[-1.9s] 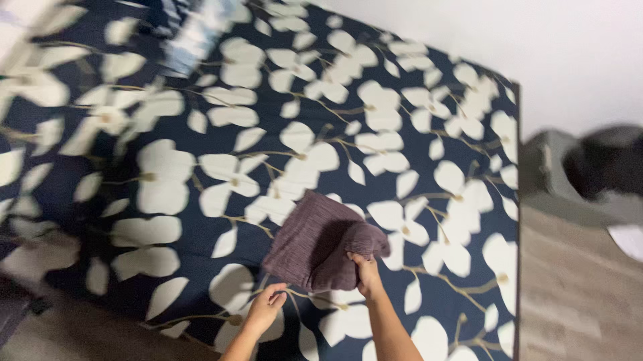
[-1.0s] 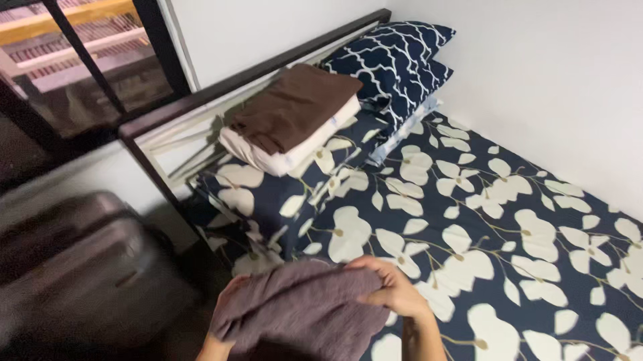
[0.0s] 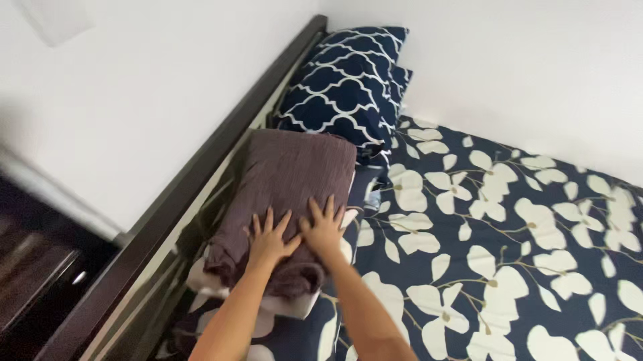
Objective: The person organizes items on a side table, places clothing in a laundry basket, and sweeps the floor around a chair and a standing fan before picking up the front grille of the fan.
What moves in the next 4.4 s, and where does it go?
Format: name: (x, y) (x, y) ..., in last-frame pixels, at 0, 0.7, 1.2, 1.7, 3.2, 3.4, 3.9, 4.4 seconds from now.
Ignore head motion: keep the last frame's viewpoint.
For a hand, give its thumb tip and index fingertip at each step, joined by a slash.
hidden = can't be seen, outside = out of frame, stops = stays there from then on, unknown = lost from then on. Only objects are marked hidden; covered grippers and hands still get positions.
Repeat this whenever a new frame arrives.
left hand: (301, 241)/(289, 212) (320, 254)/(307, 223) outside unknown
right hand: (300, 222)/(310, 199) (363, 306)/(375, 287) outside outside unknown

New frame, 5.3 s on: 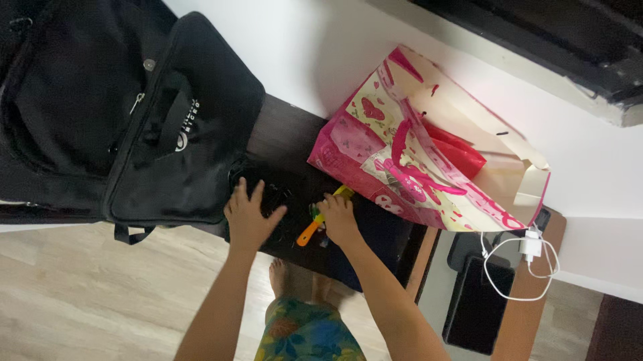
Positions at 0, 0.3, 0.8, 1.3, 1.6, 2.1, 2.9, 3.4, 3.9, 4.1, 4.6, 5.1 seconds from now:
yellow comb with orange handle: (321, 217) (320, 220) (282, 205) (283, 217) (290, 233) (314, 217) (296, 213) (300, 209) (314, 238) (329, 246) (329, 220) (332, 229)
small white and green packet: hidden hidden (320, 220) (315, 206) (317, 203) (313, 214) (306, 234) stops
small white packet: hidden hidden (331, 209) (325, 204) (322, 201) (323, 213) (315, 216) stops
small blue clip: hidden (335, 251) (335, 251) (335, 251) (335, 251) (335, 251) (341, 219) (321, 210) stops
pink patterned gift bag: (430, 150) (430, 150) (430, 150) (430, 150) (430, 150) (430, 150) (430, 150) (430, 150) (430, 150) (430, 150) (430, 150) (357, 125)
left hand: (282, 209)/(259, 182) (320, 235)/(316, 209) (279, 224)/(274, 217) (281, 241)/(277, 230) (288, 253)/(284, 246) (318, 242)/(308, 238) (310, 231)/(300, 231) (312, 231)/(304, 228) (318, 260)/(310, 252) (329, 267)/(322, 259) (343, 255)/(336, 238) (318, 111)/(302, 81)
right hand: (328, 217)/(318, 202) (329, 212)/(325, 204) (327, 222)/(343, 195) (311, 220)/(325, 198) (312, 213)/(330, 189) (330, 219)/(329, 199) (330, 217)/(338, 212) (301, 228)/(317, 208) (328, 230)/(327, 215) (353, 222)/(349, 202) (410, 237)/(436, 230) (371, 197)/(372, 181)

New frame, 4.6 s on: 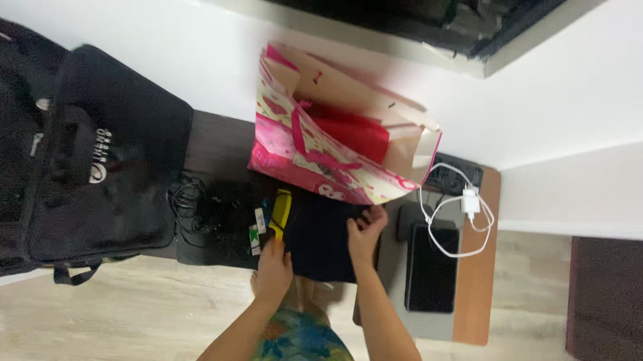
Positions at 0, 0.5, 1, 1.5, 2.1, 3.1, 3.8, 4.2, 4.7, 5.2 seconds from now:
pink patterned gift bag: (340, 130) (281, 124) (244, 115) stops
small white box with dark window: hidden (368, 181) (368, 181) (369, 168) (350, 170) (327, 159) (336, 170) stops
white charger with cable: (470, 202) (470, 202) (470, 202) (470, 202) (470, 202) (470, 202) (470, 202) (470, 202) (474, 203) (503, 216)
left hand: (288, 251)/(279, 235) (226, 119)/(201, 93) (214, 177)/(206, 174) (336, 265)/(342, 230) (337, 259)/(342, 229) (341, 243)/(345, 226) (397, 238)/(378, 229) (410, 240)/(387, 227) (438, 180)/(454, 158) (500, 186)/(507, 172)
right hand: (352, 221)/(375, 209) (309, 190)/(307, 175) (332, 199)/(335, 165) (343, 180)/(374, 164) (336, 185)/(347, 166) (314, 179)/(342, 153) (462, 263)/(459, 263) (476, 262)/(468, 263) (483, 222)/(498, 201) (522, 221)/(518, 213)

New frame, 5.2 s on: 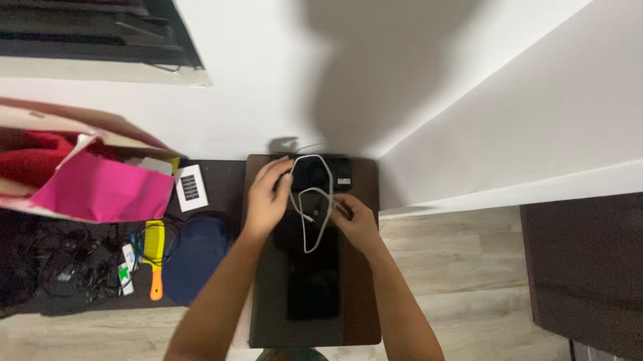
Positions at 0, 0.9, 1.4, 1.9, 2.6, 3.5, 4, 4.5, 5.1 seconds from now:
white charger with cable: (332, 206) outside (198, 310) (180, 360) outside outside outside outside outside
left hand: (287, 178)/(289, 163) (262, 334)/(270, 337) outside outside (140, 360)/(141, 356) outside outside outside outside
right hand: (333, 208)/(332, 200) (309, 257)/(296, 253) (210, 358)/(203, 340) outside outside/(190, 358) (169, 323)/(161, 321) outside (172, 319)/(169, 335) (118, 339)/(135, 341)

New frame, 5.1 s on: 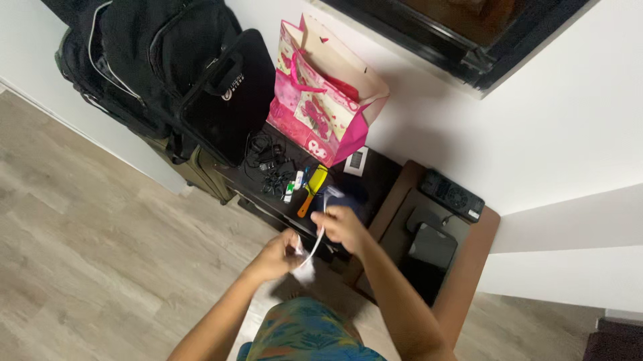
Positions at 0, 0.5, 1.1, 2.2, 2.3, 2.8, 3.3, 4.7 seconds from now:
white charger with cable: (304, 263) (281, 184) (285, 149) (274, 135) (274, 135) (274, 135) hidden hidden
black laptop bag with white logo: (231, 96) (231, 96) (231, 96) (222, 77) (221, 80) (209, 85) (193, 72) hidden
left hand: (298, 252)/(291, 239) (277, 194)/(264, 197) (287, 157)/(280, 145) (208, 131)/(181, 132) (204, 122)/(187, 125) (200, 127)/(184, 125) (73, 195)/(60, 192) outside
right hand: (321, 209)/(323, 218) (294, 208)/(295, 206) (290, 158)/(290, 152) (263, 141)/(276, 127) (250, 133)/(262, 124) (244, 111)/(259, 110) (105, 153)/(97, 151) outside

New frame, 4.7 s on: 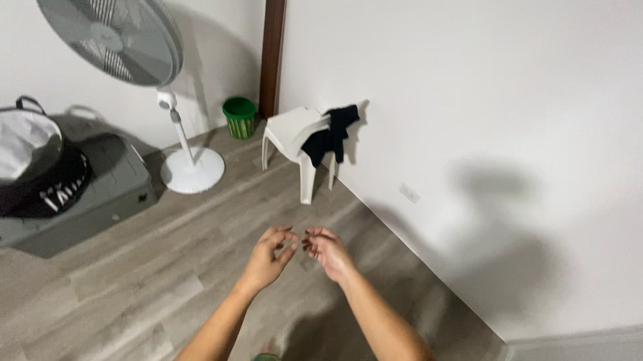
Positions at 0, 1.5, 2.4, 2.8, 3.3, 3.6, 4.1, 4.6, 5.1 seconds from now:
black garment: (330, 135) (325, 79) (162, 160) (83, 165) outside (23, 142) stops
black laundry basket with white lining: (35, 165) (35, 165) (35, 165) (35, 165) (35, 165) (41, 170) (23, 136) (17, 124) outside
left hand: (295, 246)/(296, 235) (315, 97)/(290, 86) (124, 195)/(116, 194) (23, 173)/(33, 167) outside outside outside outside outside
right hand: (312, 236)/(308, 231) (315, 95)/(310, 95) (175, 105)/(170, 113) (108, 132)/(109, 138) (44, 118)/(47, 124) (65, 143)/(90, 136) (69, 118)/(78, 120) (71, 124)/(90, 123) (7, 127)/(6, 124)

